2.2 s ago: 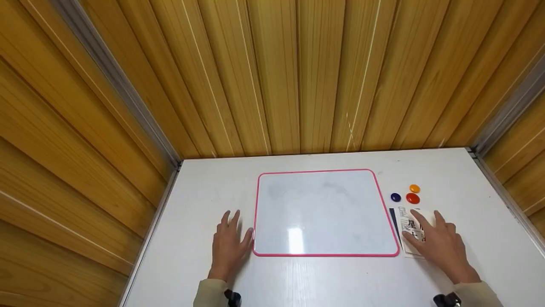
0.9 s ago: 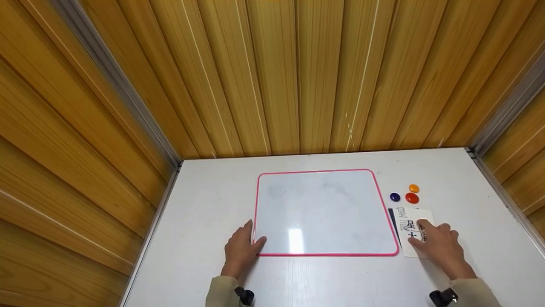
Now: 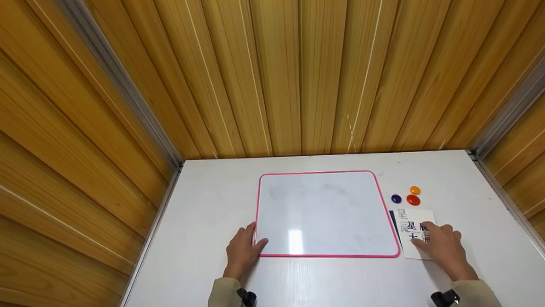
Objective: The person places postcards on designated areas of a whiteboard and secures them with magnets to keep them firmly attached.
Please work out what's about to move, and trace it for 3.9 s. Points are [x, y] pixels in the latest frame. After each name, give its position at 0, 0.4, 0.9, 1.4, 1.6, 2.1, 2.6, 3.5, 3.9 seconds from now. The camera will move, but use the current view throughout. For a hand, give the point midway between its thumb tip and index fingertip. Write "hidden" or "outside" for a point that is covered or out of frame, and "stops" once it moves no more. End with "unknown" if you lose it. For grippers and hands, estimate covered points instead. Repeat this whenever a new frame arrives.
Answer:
white postcard with large Chinese characters: [418, 234] [418, 231] [419, 227] [418, 221] [416, 219] [405, 215] [391, 212] [373, 209] [370, 208]
right hand: [423, 235] [427, 232] [436, 228] [436, 223] [433, 221] [421, 216] [408, 213] [389, 210] [384, 209]

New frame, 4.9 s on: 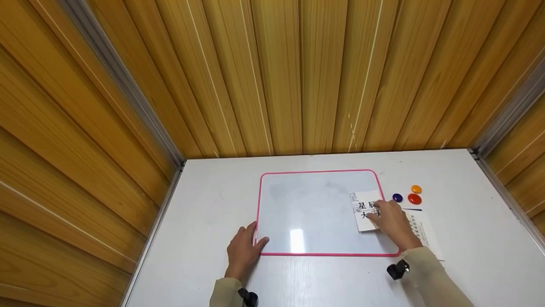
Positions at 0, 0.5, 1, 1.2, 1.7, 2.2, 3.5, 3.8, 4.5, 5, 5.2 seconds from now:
right hand: [376, 213] [374, 214] [372, 215] [372, 215] [372, 216] [372, 217] [374, 201] [378, 198] [389, 194] [394, 195] [397, 196]

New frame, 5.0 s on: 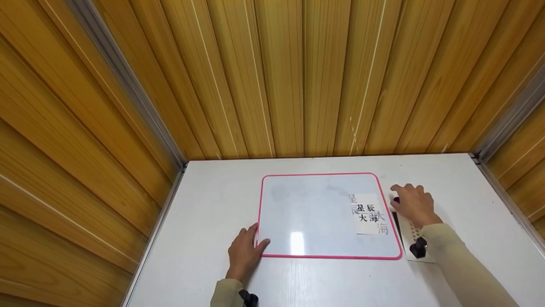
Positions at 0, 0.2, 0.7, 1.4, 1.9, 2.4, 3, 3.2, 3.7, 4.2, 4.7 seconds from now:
round blue magnet: [397, 200] [397, 200] [397, 200] [397, 199] [397, 199] [397, 197] [394, 191] [393, 190] [389, 188] [383, 188] [375, 187]
right hand: [396, 198] [399, 199] [399, 201] [400, 202] [399, 202] [398, 201] [396, 195] [395, 193] [389, 191] [384, 191] [376, 190]

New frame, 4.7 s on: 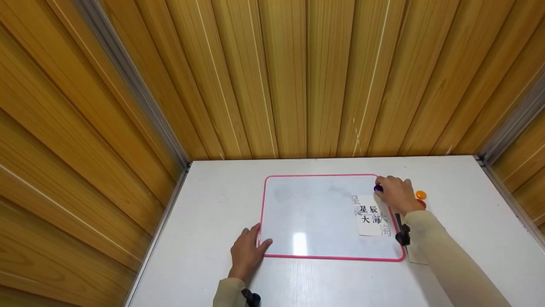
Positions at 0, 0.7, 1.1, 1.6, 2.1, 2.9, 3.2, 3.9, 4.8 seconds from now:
round blue magnet: [378, 188] [370, 188] [367, 190] stops
right hand: [379, 191] [370, 192] stops

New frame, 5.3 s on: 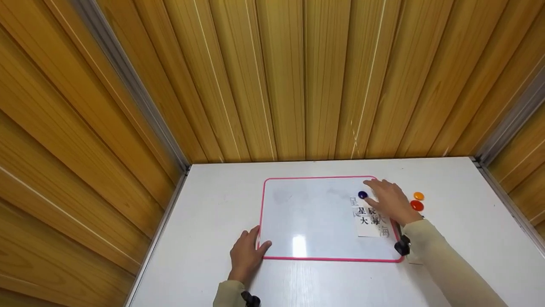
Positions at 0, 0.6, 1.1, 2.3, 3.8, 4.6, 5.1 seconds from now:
right hand: [369, 195] [377, 196] [389, 201] [413, 221] [417, 238] stops

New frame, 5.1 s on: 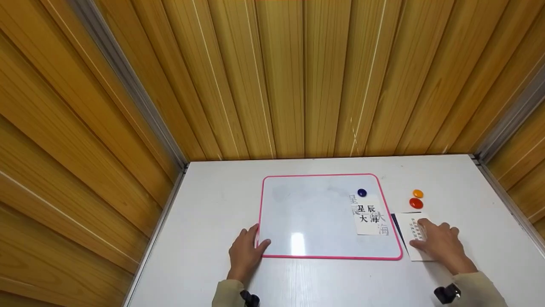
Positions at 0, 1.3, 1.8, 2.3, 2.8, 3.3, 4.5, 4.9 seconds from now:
white postcard with columns of small text: [421, 236] [417, 231] [419, 226] [418, 223] [415, 220] [407, 216] [381, 210] [371, 208]
right hand: [420, 236] [430, 228] [431, 223] [431, 220] [428, 217] [419, 214] [393, 207] [383, 205]

